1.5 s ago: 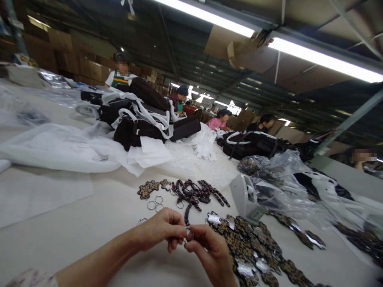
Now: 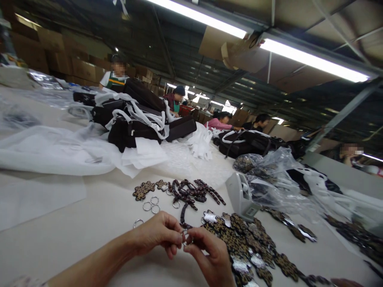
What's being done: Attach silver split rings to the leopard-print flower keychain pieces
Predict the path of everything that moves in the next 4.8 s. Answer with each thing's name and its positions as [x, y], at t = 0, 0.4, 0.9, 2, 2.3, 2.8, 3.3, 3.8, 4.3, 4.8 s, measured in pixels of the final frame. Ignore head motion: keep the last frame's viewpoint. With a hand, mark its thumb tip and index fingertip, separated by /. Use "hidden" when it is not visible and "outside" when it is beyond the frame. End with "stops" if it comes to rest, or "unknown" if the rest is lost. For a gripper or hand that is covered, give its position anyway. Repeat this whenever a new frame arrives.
silver split ring: [186, 237] [243, 241] [251, 254] [230, 253] [202, 247] [194, 241] [191, 231] [213, 224] [221, 232] [211, 239]
leopard-print flower piece: hidden hidden [210, 243] [206, 228] [183, 246] [179, 246] [176, 252] [207, 249] [213, 255] [203, 255]
dark patterned cord strap: hidden [193, 228] [167, 219] [167, 219] hidden hidden hidden [187, 237] [195, 247] [197, 226]
left hand: [185, 241]/[183, 242] [190, 223]/[193, 229] [201, 240]/[208, 237] [209, 219]/[211, 226] [192, 236]/[198, 242] [186, 238]/[192, 248] [181, 240]/[187, 249] [170, 228]/[175, 223] [193, 242]/[194, 234] [192, 231]/[203, 228]
right hand: [188, 244]/[186, 240] [238, 246]/[240, 236] [250, 261]/[252, 253] [225, 257]/[227, 248] [201, 255]/[201, 244] [193, 250]/[193, 240] [192, 238]/[193, 228] [212, 230]/[214, 219] [219, 241]/[223, 228] [210, 246]/[213, 238]

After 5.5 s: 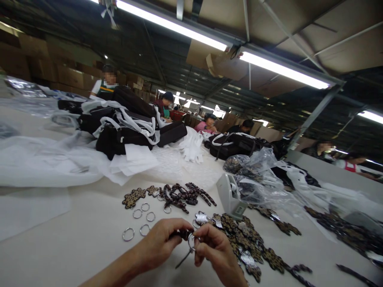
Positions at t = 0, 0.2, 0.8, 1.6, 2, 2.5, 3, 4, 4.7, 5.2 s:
silver split ring: [193, 242] [191, 240] [191, 240] [189, 239] [189, 239] [189, 243] [186, 240] [187, 242] [315, 221] hidden
leopard-print flower piece: [183, 259] [187, 258] [187, 257] [184, 252] [184, 252] [185, 253] [182, 263] [177, 253] [284, 225] [282, 227]
dark patterned cord strap: [182, 234] [181, 235] [180, 236] [179, 232] [179, 232] [180, 237] [165, 258] [174, 238] [285, 216] [288, 249]
left hand: [179, 241]/[194, 235] [178, 242]/[195, 237] [177, 245]/[188, 236] [177, 242]/[190, 234] [177, 242]/[190, 236] [179, 244]/[193, 239] [182, 239]/[188, 234] [185, 245]/[193, 237] [178, 238]/[187, 229] [168, 213]/[173, 216]
right hand: [194, 245]/[196, 239] [194, 244]/[195, 239] [192, 243]/[193, 240] [190, 241]/[193, 239] [190, 238]/[193, 238] [189, 243]/[191, 243] [187, 240]/[189, 239] [188, 243]/[191, 239] [308, 222]/[312, 218] [241, 263]/[239, 253]

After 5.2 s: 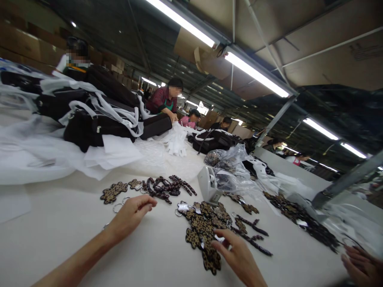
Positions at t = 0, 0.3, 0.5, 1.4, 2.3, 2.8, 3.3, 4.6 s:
silver split ring: hidden hidden hidden [176, 208] [170, 206] [156, 210] stops
left hand: [153, 205]/[157, 208] [154, 219]/[159, 224] [155, 223]/[159, 229] [143, 209]/[148, 212] [148, 208]/[153, 211] [159, 209]/[157, 214] [160, 206]/[155, 214] [156, 206]/[151, 213]
right hand: [216, 242]/[215, 234] [197, 256]/[191, 235] [195, 223]/[192, 214] [178, 213]/[173, 211] [169, 203]/[171, 207] [157, 209]/[160, 209] [158, 217]/[157, 212] [156, 216]/[153, 214]

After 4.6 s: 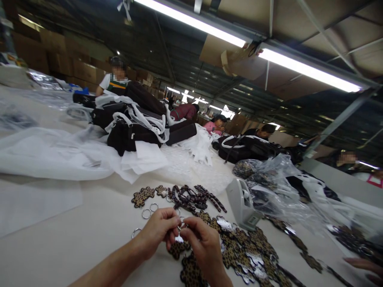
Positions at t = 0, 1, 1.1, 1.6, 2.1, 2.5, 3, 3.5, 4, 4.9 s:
silver split ring: [181, 225] [202, 223] [203, 224] [187, 240] [190, 241] [200, 223] [209, 224] [212, 224] [207, 232] [198, 234]
leopard-print flower piece: [178, 246] [186, 238] [186, 236] [176, 229] [178, 233] [200, 241] [206, 240] [210, 240] [206, 252] [193, 246]
dark patterned cord strap: hidden hidden hidden hidden hidden [181, 199] [179, 206] [176, 212] [191, 213] [188, 227]
left hand: [184, 220]/[179, 226] [175, 242]/[179, 237] [178, 242]/[181, 238] [172, 240]/[184, 227] [173, 249]/[190, 234] [164, 225]/[176, 221] unknown
right hand: [184, 230]/[180, 227] [203, 227]/[204, 225] [203, 228]/[204, 226] [188, 245]/[189, 243] [190, 244]/[192, 242] [202, 229]/[202, 228] [212, 228]/[212, 226] [216, 229]/[216, 227] [209, 237]/[211, 236] [203, 242]/[203, 238]

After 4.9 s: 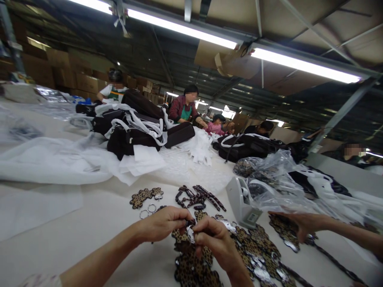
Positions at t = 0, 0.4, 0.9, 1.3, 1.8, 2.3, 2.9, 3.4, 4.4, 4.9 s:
silver split ring: [191, 230] [191, 231] [187, 232] [201, 210] hidden hidden hidden hidden hidden hidden
leopard-print flower piece: [183, 239] [183, 240] [180, 239] [198, 215] hidden hidden hidden hidden hidden hidden
dark patterned cord strap: [183, 224] [183, 223] [153, 241] [165, 235] [167, 238] stops
pile of leopard-print flower pieces: [253, 251] [253, 251] [253, 251] [253, 251] [253, 251] [253, 251] [241, 250] [233, 248] [192, 234] [187, 232]
left hand: [188, 227]/[192, 233] [185, 228]/[190, 235] [182, 234]/[184, 239] [183, 226]/[191, 229] [178, 213]/[182, 216] [175, 218]/[177, 224] [173, 215]/[177, 220] [172, 215]/[176, 221] [168, 214]/[173, 221] [166, 214]/[171, 221]
right hand: [195, 238]/[196, 234] [193, 235]/[195, 233] [191, 232]/[193, 230] [208, 213]/[210, 209] [327, 229]/[342, 226] [306, 277]/[294, 274] [263, 238]/[260, 232] [248, 244]/[250, 236] [210, 223]/[212, 211] [226, 217]/[224, 216]

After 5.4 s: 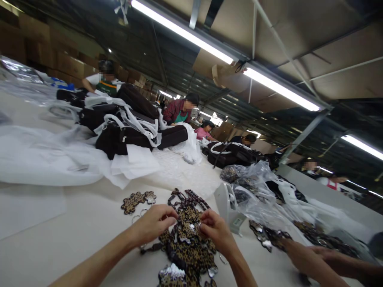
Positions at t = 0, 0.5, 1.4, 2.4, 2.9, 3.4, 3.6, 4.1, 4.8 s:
silver split ring: [199, 224] [182, 225] [180, 221] [183, 228] [184, 217] [185, 224] [182, 228] [193, 220] [188, 228]
small leopard-print flower piece: [150, 197] [150, 197] [150, 197] [150, 197] [150, 197] [150, 197] [150, 197] [149, 201] [150, 214]
left hand: [174, 222]/[178, 226] [180, 228]/[179, 231] [177, 219]/[177, 219] [183, 222]/[180, 223] [184, 217]/[179, 221] [187, 221]/[181, 226] [181, 220]/[178, 223] [152, 197]/[156, 200] [148, 214]/[163, 217]
right hand: [200, 224]/[201, 223] [182, 223]/[182, 226] [184, 222]/[185, 219] [184, 225]/[182, 223] [182, 222]/[184, 215] [183, 230]/[184, 225] [183, 232]/[185, 228] [195, 226]/[197, 220] [188, 234]/[190, 229]

